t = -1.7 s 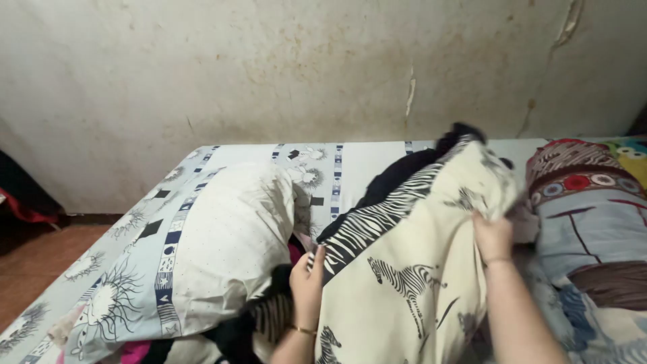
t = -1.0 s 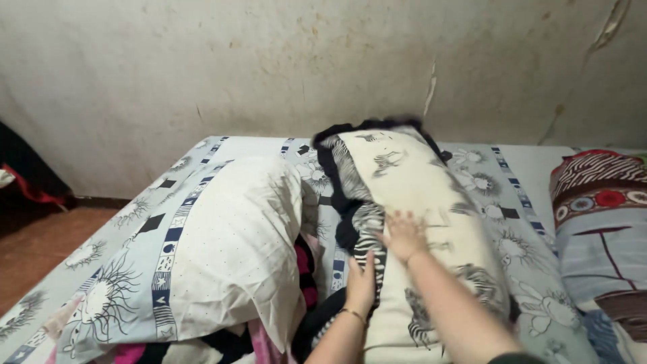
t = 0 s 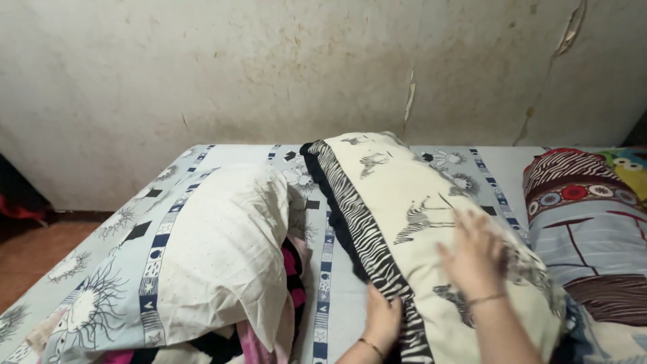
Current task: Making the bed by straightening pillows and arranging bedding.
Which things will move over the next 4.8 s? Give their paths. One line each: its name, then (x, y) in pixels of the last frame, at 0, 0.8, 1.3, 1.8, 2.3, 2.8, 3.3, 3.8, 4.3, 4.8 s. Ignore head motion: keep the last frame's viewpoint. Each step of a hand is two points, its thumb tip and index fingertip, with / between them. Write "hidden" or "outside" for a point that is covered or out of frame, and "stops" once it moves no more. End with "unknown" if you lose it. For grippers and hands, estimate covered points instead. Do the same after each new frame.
cream zebra-print pillow: (430, 238) (365, 174) stops
white and blue cartoon-print pillow: (202, 263) (210, 260) (360, 251) (357, 256) (377, 294) (367, 292) stops
left hand: (398, 296)/(380, 276) (263, 243)/(255, 245) (378, 344)/(381, 329) (333, 360)/(337, 345) outside/(275, 355) (344, 252)/(335, 236) (287, 241)/(275, 229) (276, 242)/(262, 233) stops
right hand: (436, 243)/(458, 210) (388, 269)/(404, 239) (449, 257)/(431, 241) (435, 274)/(433, 264) (417, 363)/outside (353, 249)/(350, 232) (452, 208)/(459, 200) (335, 237)/(334, 217) (390, 210)/(394, 204) (432, 206)/(434, 201)

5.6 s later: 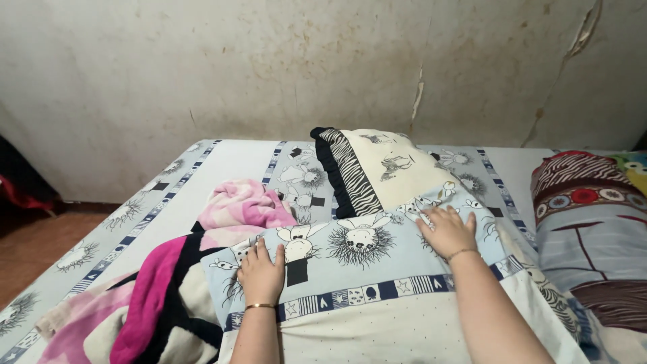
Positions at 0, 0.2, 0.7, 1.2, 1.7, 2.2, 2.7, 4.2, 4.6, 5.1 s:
left hand: (281, 248)/(259, 239) (281, 249)/(259, 240) (280, 250)/(259, 240) (280, 249)/(258, 240) (323, 249)/(315, 231) (347, 255)/(333, 235) (308, 260)/(285, 238) (310, 311)/(302, 286) (340, 336)/(328, 297) (290, 330)/(276, 297)
right hand: (418, 221)/(423, 209) (424, 217)/(431, 210) (430, 215)/(438, 212) (429, 217)/(435, 214) (380, 229)/(384, 216) (372, 240)/(378, 221) (412, 236)/(432, 208) (423, 277)/(420, 248) (390, 323)/(390, 283) (452, 295)/(462, 260)

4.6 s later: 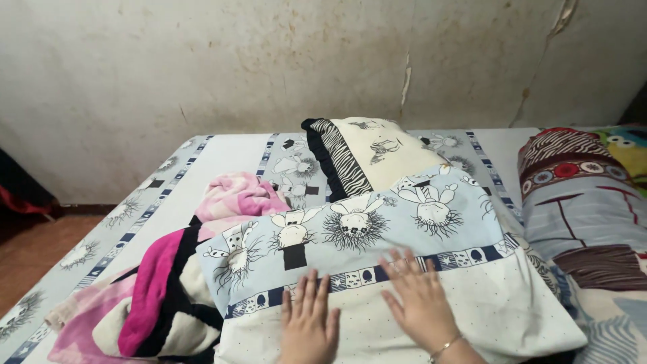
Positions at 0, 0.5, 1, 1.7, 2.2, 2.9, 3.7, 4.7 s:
left hand: (337, 309)/(324, 275) (291, 307)/(276, 278) (352, 292)/(342, 262) (303, 282)/(282, 254) (263, 291)/(256, 271) (324, 244)/(315, 226) (273, 264)/(259, 245) (344, 282)/(335, 254)
right hand: (382, 294)/(380, 257) (439, 265)/(446, 233) (361, 283)/(357, 248) (415, 239)/(421, 213) (454, 233)/(461, 210) (339, 232)/(339, 215) (421, 215)/(425, 196) (348, 280)/(357, 244)

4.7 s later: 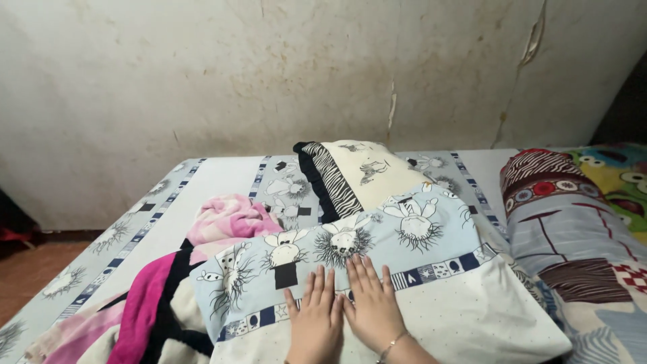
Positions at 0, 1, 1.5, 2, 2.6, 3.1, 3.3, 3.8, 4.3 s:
left hand: (338, 299)/(329, 272) (260, 290)/(242, 275) (332, 260)/(321, 241) (308, 258)/(294, 242) (276, 272)/(263, 258) (265, 294)/(253, 275) (286, 309)/(260, 290) (340, 310)/(322, 276) (285, 289)/(267, 266)
right hand: (342, 297)/(351, 261) (452, 251)/(470, 231) (365, 241)/(369, 222) (394, 234)/(405, 213) (419, 244)/(436, 223) (443, 260)/(456, 239) (417, 274)/(444, 252) (373, 283)/(382, 248) (433, 250)/(448, 227)

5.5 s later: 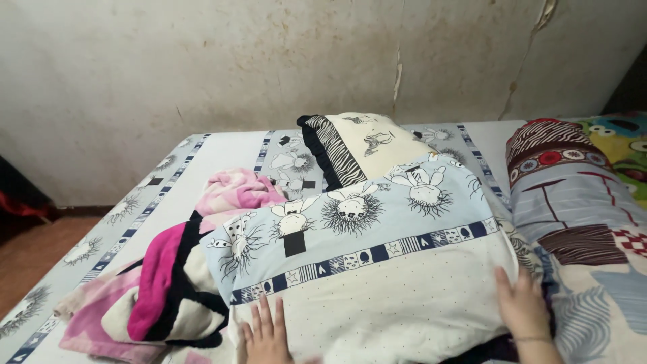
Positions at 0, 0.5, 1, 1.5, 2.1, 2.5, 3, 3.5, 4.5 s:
white and blue cartoon-print pillow: (374, 263) (394, 264) (373, 292) (368, 304) (381, 294) (375, 289) stops
left hand: (302, 334)/(279, 301) (228, 300)/(226, 284) (265, 221)/(262, 222) (323, 265)/(312, 253) (277, 224)/(267, 239) (348, 208)/(339, 192) (334, 249)/(325, 234) (277, 253)/(265, 243) (352, 250)/(342, 233)
right hand: (497, 271)/(516, 264) (567, 247)/(554, 240) (457, 213)/(456, 196) (358, 267)/(357, 249) (488, 214)/(501, 224) (402, 198)/(407, 180) (376, 243)/(377, 228) (422, 229)/(427, 216) (410, 225)/(416, 207)

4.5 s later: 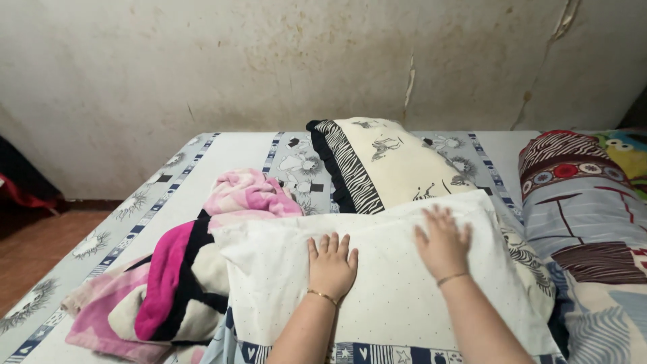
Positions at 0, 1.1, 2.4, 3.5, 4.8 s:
left hand: (355, 254)/(345, 236) (311, 249)/(298, 235) (309, 248)/(292, 237) (274, 246)/(258, 238) (261, 237)/(252, 229)
right hand: (414, 231)/(421, 213) (425, 239)/(433, 222) (430, 239)/(437, 223) (459, 230)/(473, 216) (458, 211)/(469, 205)

